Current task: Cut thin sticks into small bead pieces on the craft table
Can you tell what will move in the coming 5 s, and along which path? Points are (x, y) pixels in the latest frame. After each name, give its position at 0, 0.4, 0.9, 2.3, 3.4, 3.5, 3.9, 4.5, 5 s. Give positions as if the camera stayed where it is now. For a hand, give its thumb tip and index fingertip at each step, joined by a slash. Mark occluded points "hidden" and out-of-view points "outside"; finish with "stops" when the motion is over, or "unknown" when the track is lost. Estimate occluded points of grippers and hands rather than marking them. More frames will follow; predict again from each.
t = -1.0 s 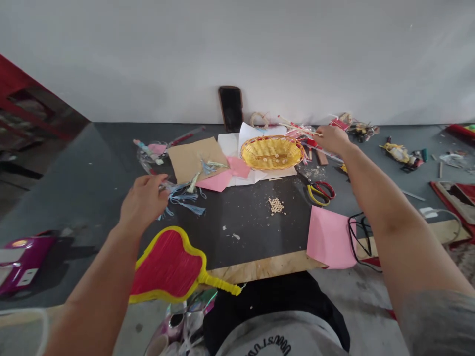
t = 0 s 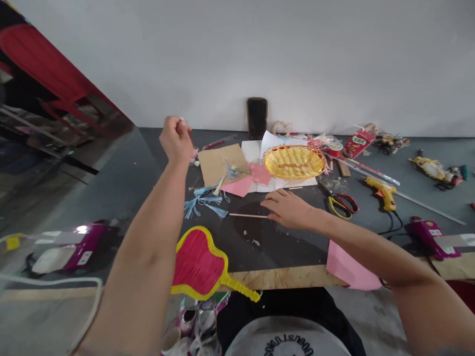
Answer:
long clear packet with red contents: (216, 144) (221, 136) (222, 133) (275, 179) (283, 185) (281, 185) (284, 190) (340, 131) hidden
left hand: (182, 121)/(185, 123) (224, 144)/(215, 143) (220, 142)/(215, 142) (274, 164)/(273, 172) (282, 185)/(284, 187) (282, 186)/(283, 187) (275, 188)/(279, 191) (254, 191)/(259, 190) (250, 191)/(258, 191)
right hand: (269, 216)/(261, 206) (280, 215)/(271, 207) (284, 215)/(277, 207) (280, 193)/(279, 201) (283, 184)/(285, 188) (281, 185)/(284, 188) (281, 188)/(281, 191) (349, 134)/(345, 135) (343, 152)/(341, 153)

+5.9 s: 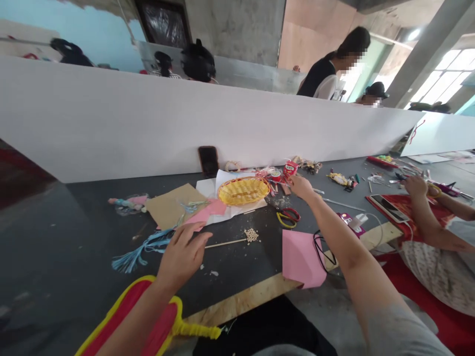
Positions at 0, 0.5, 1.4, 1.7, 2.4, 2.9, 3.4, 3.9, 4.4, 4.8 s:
left hand: (202, 237)/(210, 235) (194, 258)/(200, 249) (230, 240)/(232, 241) (225, 234)/(228, 234) (238, 241)/(249, 238) (237, 238)/(242, 238) (239, 237)/(242, 236) (244, 233)/(243, 237) (242, 234)/(242, 237) (236, 228)/(236, 230)
right hand: (286, 187)/(288, 182) (284, 207)/(278, 203) (258, 226)/(246, 226) (260, 228)/(247, 232) (261, 230)/(250, 234) (258, 231)/(250, 237) (250, 235)/(249, 238) (245, 233)/(242, 235) (252, 225)/(242, 221) (295, 200)/(287, 196)

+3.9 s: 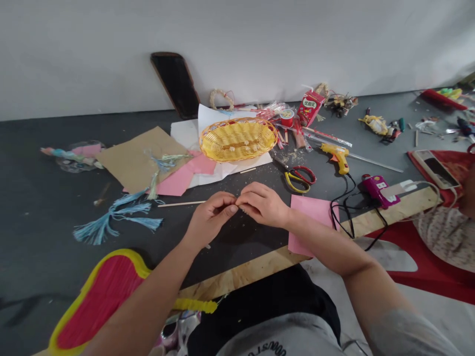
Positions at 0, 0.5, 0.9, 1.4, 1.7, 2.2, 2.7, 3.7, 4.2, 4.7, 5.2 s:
scissors with red and yellow handles: (295, 176) (295, 176) (295, 176) (295, 176) (295, 176) (294, 177) (304, 150) (291, 134) stops
yellow hot glue gun: (337, 155) (337, 155) (337, 155) (337, 154) (339, 156) (339, 169) (339, 169) (335, 166) (343, 147) (261, 196) (254, 192)
left hand: (238, 205)/(237, 208) (236, 204)/(236, 206) (226, 197)/(228, 198) (223, 198)/(224, 198) (226, 199)/(228, 198) (226, 199)/(228, 198) (226, 200)/(228, 200) (224, 200)/(226, 198) (226, 197)/(224, 193) (219, 195)/(216, 189) (221, 194)/(218, 191)
right hand: (239, 205)/(235, 207) (249, 193)/(234, 188) (313, 159)/(303, 152) (339, 164)/(342, 158) (345, 166)/(346, 159) (303, 180)/(301, 175) (304, 158)/(303, 152) (335, 168)/(341, 172) (328, 166)/(331, 156) (267, 192)/(264, 189) (268, 194)/(254, 180)

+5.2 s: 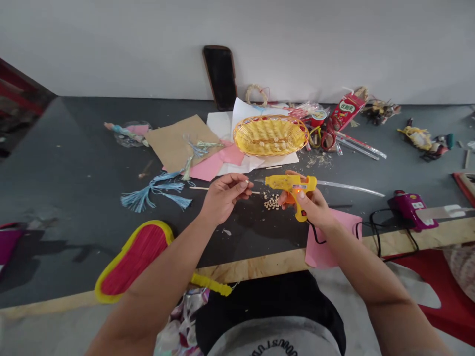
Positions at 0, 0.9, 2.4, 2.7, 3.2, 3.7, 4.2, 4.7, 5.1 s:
yellow hot glue gun: (294, 187) (286, 183) (283, 184) (282, 184) (282, 184) (293, 177) (340, 176) (342, 175) (350, 174)
left hand: (251, 184)/(246, 181) (253, 185)/(250, 183) (255, 186)/(251, 185) stops
right hand: (299, 192)/(282, 176) (293, 195)/(280, 178) (293, 193)/(285, 183) (294, 193)/(286, 183) (292, 193)/(286, 184) (303, 176)/(292, 180) (340, 158)/(338, 172) (350, 167)/(349, 172) (319, 139)/(324, 133)

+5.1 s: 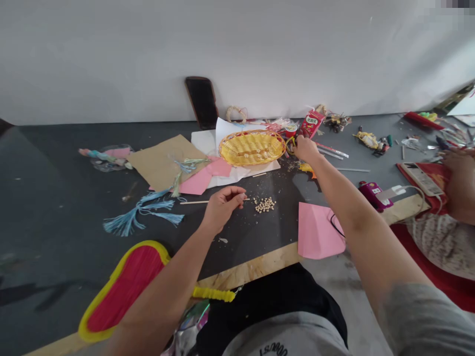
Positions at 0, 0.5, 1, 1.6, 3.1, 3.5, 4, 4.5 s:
scissors with red and yellow handles: (292, 144) (303, 144) (295, 164) (286, 171) (283, 174) (272, 186) (258, 199) (259, 200)
left hand: (249, 194)/(245, 193) (247, 193)/(245, 191) (248, 203)/(251, 203) (271, 221)/(273, 204) (253, 195)/(251, 196) (247, 190)/(239, 191) (244, 190)/(233, 187) (245, 191)/(233, 188)
right hand: (294, 147)/(297, 142) (305, 147)/(307, 146) (286, 174)/(289, 151) (279, 170)/(279, 163) (275, 175)/(275, 166) (265, 194)/(266, 180) (261, 207)/(252, 194) (264, 206)/(251, 195)

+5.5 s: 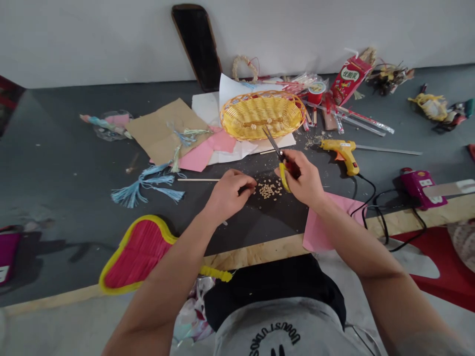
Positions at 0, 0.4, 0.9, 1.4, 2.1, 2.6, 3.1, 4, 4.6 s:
scissors with red and yellow handles: (281, 162) (282, 160) (283, 159) (279, 164) (264, 183) (264, 183) (265, 182) (266, 183) (279, 165)
left hand: (249, 188)/(254, 188) (258, 180)/(262, 180) (268, 178)/(269, 180) (252, 172)/(250, 169) (249, 175)/(239, 169) (250, 173)/(238, 168) (249, 174)/(236, 166) (251, 176)/(235, 166) (251, 185)/(259, 186)
right hand: (275, 170)/(278, 156) (277, 167)/(279, 154) (279, 166)/(280, 153) (273, 171)/(275, 157) (265, 192)/(259, 177) (269, 188)/(258, 175) (271, 187)/(258, 175) (271, 188)/(258, 177) (274, 172)/(275, 158)

